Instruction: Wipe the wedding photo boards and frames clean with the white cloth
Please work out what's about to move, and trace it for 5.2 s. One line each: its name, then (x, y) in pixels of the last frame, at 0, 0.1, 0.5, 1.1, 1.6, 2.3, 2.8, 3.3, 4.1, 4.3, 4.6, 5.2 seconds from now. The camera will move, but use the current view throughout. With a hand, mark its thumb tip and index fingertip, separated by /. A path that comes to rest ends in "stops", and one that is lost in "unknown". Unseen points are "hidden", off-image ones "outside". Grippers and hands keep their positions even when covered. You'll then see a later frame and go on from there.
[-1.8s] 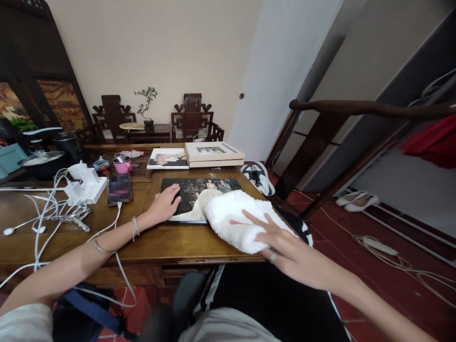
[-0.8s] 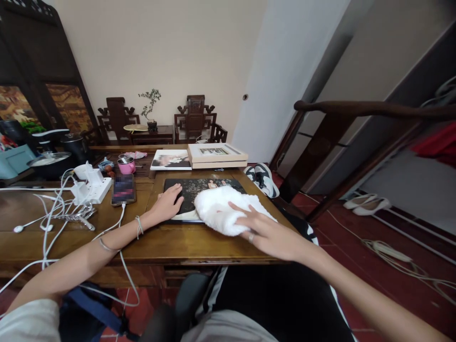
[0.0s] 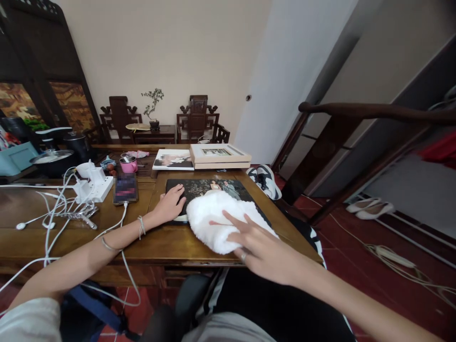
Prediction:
white fluffy cloth: (222, 219) (222, 206) (215, 180) (224, 187) (216, 198) (218, 178) (229, 207) (203, 200) (195, 176) (191, 179) (228, 178) (225, 184)
left hand: (185, 198)/(186, 189) (184, 198)/(186, 189) (184, 197)/(186, 189) (184, 198)/(186, 190) (184, 198)/(187, 189) (185, 198)/(186, 189) (184, 198)/(186, 190) (177, 181)/(182, 176) (186, 197)/(188, 193) (185, 193)/(189, 194) (187, 198)/(187, 190) (186, 198)/(187, 190)
right hand: (237, 247)/(222, 248) (234, 228)/(220, 227) (204, 193)/(200, 188) (219, 199)/(214, 196) (210, 215)/(204, 213) (220, 186)/(219, 192) (235, 226)/(228, 227) (201, 223)/(193, 224) (190, 178)/(187, 176) (187, 182)/(184, 185) (231, 187)/(228, 192) (231, 193)/(231, 200)

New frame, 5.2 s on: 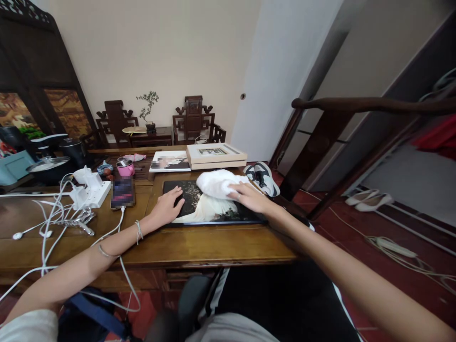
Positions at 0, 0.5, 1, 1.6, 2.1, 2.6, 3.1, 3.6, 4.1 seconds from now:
white fluffy cloth: (221, 184) (231, 206) (220, 178) (231, 215) (222, 180) (223, 194) (229, 194) (225, 186) (236, 210)
right hand: (228, 193)/(228, 200) (241, 225)/(236, 228) (228, 185)/(228, 191) (247, 236)/(241, 237) (224, 189)/(224, 195) (232, 205)/(234, 213) (234, 210)/(232, 215) (234, 199)/(234, 205) (243, 229)/(238, 231)

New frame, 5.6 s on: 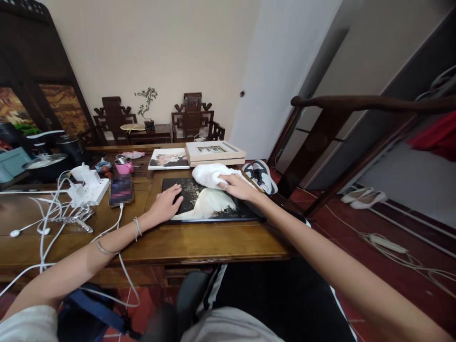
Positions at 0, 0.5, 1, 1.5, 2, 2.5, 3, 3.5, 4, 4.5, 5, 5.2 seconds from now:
white fluffy cloth: (214, 177) (222, 214) (213, 179) (226, 203) (196, 203) (219, 184) (187, 178) (231, 193) (222, 177) (235, 210) (216, 173) (219, 177)
left hand: (182, 197)/(184, 190) (182, 198)/(183, 190) (182, 198)/(183, 190) (181, 198)/(183, 190) (171, 181)/(178, 177) (183, 197)/(184, 188) (183, 199)/(185, 193) (186, 200)/(184, 188) (185, 200)/(184, 189) (181, 196)/(183, 188) stops
right hand: (220, 185)/(221, 191) (235, 234)/(232, 238) (208, 186)/(206, 191) (240, 216)/(240, 224) (195, 223)/(192, 230) (224, 189)/(225, 195) (192, 179)/(187, 184) (239, 207)/(237, 213) (229, 183)/(230, 190) (252, 229)/(246, 230) (224, 176)/(226, 181) (227, 184)/(231, 189)

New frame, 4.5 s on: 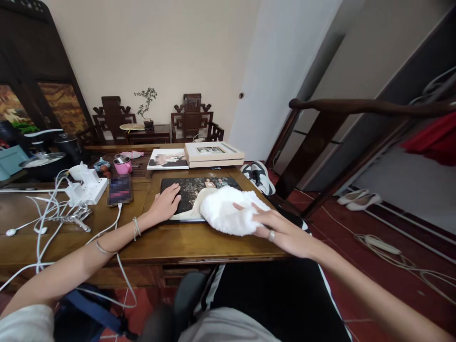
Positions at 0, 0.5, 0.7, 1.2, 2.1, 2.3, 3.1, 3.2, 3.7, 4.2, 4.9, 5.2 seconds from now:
white fluffy cloth: (233, 210) (215, 173) (218, 177) (225, 199) (225, 208) (218, 184) (227, 195) (224, 185) (222, 199) (215, 177) (226, 202) (211, 177)
right hand: (250, 229)/(244, 230) (223, 177)/(224, 182) (226, 185)/(230, 190) (239, 217)/(236, 222) (238, 233)/(232, 237) (223, 196)/(221, 201) (233, 214)/(225, 218) (224, 200)/(215, 201) (220, 223)/(218, 226) (213, 185)/(208, 188) (229, 222)/(224, 225) (206, 185)/(202, 186)

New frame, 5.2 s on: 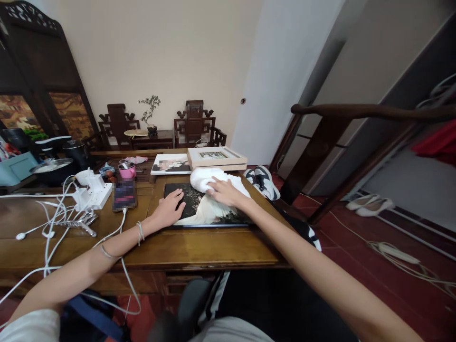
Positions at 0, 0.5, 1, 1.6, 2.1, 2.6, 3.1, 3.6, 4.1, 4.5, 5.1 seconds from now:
white fluffy cloth: (214, 182) (222, 213) (212, 194) (227, 195) (184, 183) (236, 198) (223, 184) (239, 219) (220, 179) (232, 219) (225, 190)
left hand: (184, 203)/(185, 195) (184, 203)/(186, 195) (178, 190)/(181, 183) (185, 199)/(186, 192) (189, 205)/(191, 201) (190, 204)/(191, 200) (190, 205)/(188, 195) stops
right hand: (209, 190)/(205, 191) (225, 236)/(219, 239) (206, 206)/(202, 207) (230, 202)/(227, 210) (182, 184)/(178, 186) (240, 213)/(237, 218) (225, 191)/(226, 198) (255, 244)/(245, 241) (224, 186)/(226, 192) (251, 240)/(249, 245) (227, 201)/(226, 207)

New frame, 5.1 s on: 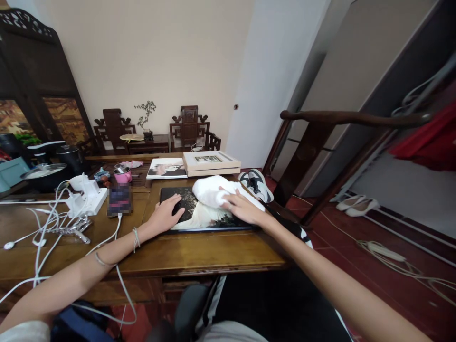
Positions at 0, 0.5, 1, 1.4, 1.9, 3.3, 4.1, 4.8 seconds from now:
white fluffy cloth: (219, 194) (220, 198) (228, 204) (226, 192) (216, 212) (213, 183) (206, 186) (213, 201)
right hand: (222, 205)/(221, 211) (226, 212)/(221, 214) (232, 219)/(228, 224) (229, 203)/(223, 205) (223, 231)/(217, 237) (214, 188)/(210, 193) (205, 193)/(201, 198) (215, 211)/(212, 219)

